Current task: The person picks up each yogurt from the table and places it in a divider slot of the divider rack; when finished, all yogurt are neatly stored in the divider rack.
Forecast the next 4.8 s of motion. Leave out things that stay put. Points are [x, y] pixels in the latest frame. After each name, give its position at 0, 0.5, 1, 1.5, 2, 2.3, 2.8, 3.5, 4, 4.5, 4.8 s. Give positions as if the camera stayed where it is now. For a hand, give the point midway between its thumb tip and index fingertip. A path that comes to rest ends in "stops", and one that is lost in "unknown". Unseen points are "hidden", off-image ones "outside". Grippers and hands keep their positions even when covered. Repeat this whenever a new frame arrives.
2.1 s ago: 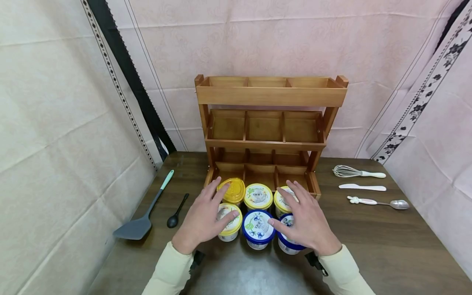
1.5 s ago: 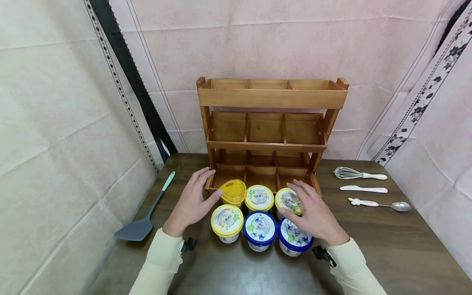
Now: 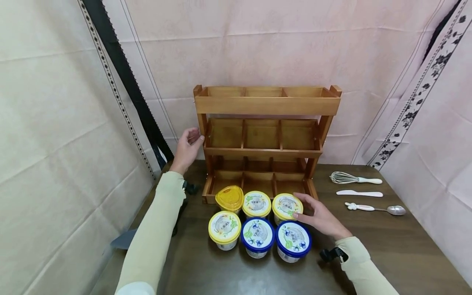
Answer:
yogurt cup with round yellow lid: [287, 209] [287, 209] [285, 206] [287, 204] [292, 197] [295, 189] [297, 180] [295, 182] [293, 186] stops
right hand: [292, 204] [291, 205] [289, 205] [291, 202] [296, 192] [300, 185] [301, 177] [299, 178] [298, 184] [300, 183] [301, 180]

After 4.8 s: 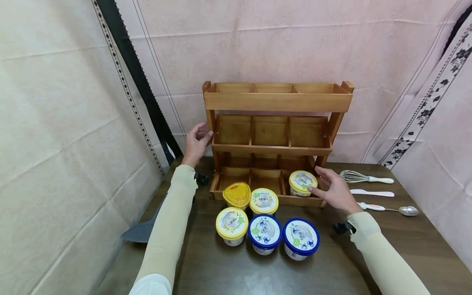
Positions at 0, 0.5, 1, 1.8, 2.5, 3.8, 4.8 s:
yogurt cup with blue lid: [301, 239] [301, 239] [301, 239] [302, 237] [301, 208] [276, 172] [265, 175]
right hand: [310, 178] [304, 193] [305, 218] [304, 231] [303, 202] [278, 169] [266, 173]

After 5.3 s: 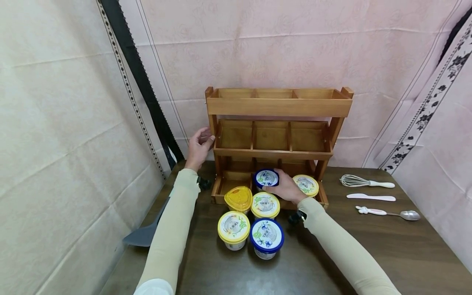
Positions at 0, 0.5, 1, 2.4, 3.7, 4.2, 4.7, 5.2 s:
yogurt cup with blue lid: [267, 238] [267, 238] [267, 238] [267, 238] [267, 238] [270, 235] [272, 220] [269, 197]
right hand: [268, 178] [269, 177] [273, 180] [277, 218] [270, 234] [273, 232] [276, 216] [273, 195]

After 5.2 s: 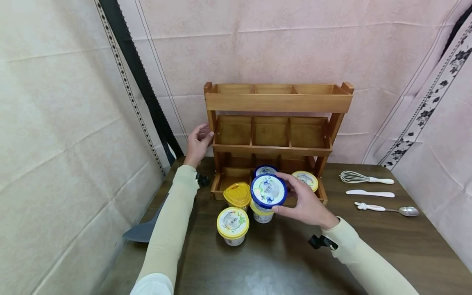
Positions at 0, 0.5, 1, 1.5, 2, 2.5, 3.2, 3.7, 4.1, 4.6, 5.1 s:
yogurt cup with blue lid: [268, 193] [261, 176] [251, 168] [241, 168] [237, 169] [231, 171] [232, 175] stops
right hand: [272, 191] [264, 175] [253, 168] [243, 167] [239, 168] [233, 169] [234, 173] [234, 171] [236, 170] [238, 172] [244, 172]

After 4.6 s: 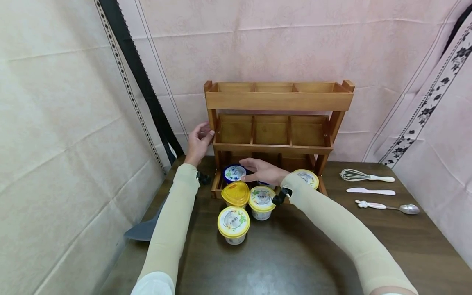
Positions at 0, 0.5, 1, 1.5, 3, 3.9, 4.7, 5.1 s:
yogurt cup with round yellow lid: [262, 202] [262, 202] [262, 202] [262, 202] [262, 203] [272, 194] [297, 161] [307, 143]
right hand: [239, 170] [245, 171] [256, 179] [268, 186] [264, 200] [275, 191] [301, 160] [312, 142]

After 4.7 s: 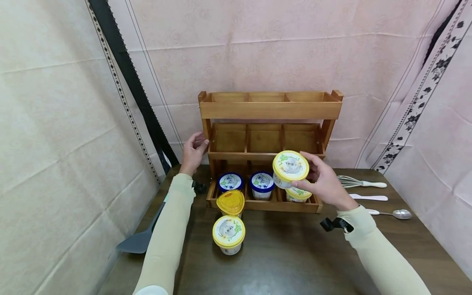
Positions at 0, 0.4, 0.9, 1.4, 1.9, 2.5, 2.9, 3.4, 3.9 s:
yogurt cup with round yellow lid: [290, 169] [300, 150] [307, 139] stops
right hand: [294, 167] [304, 150] [312, 141] [313, 139] [310, 140] [312, 141] [318, 141] [313, 150] [289, 166]

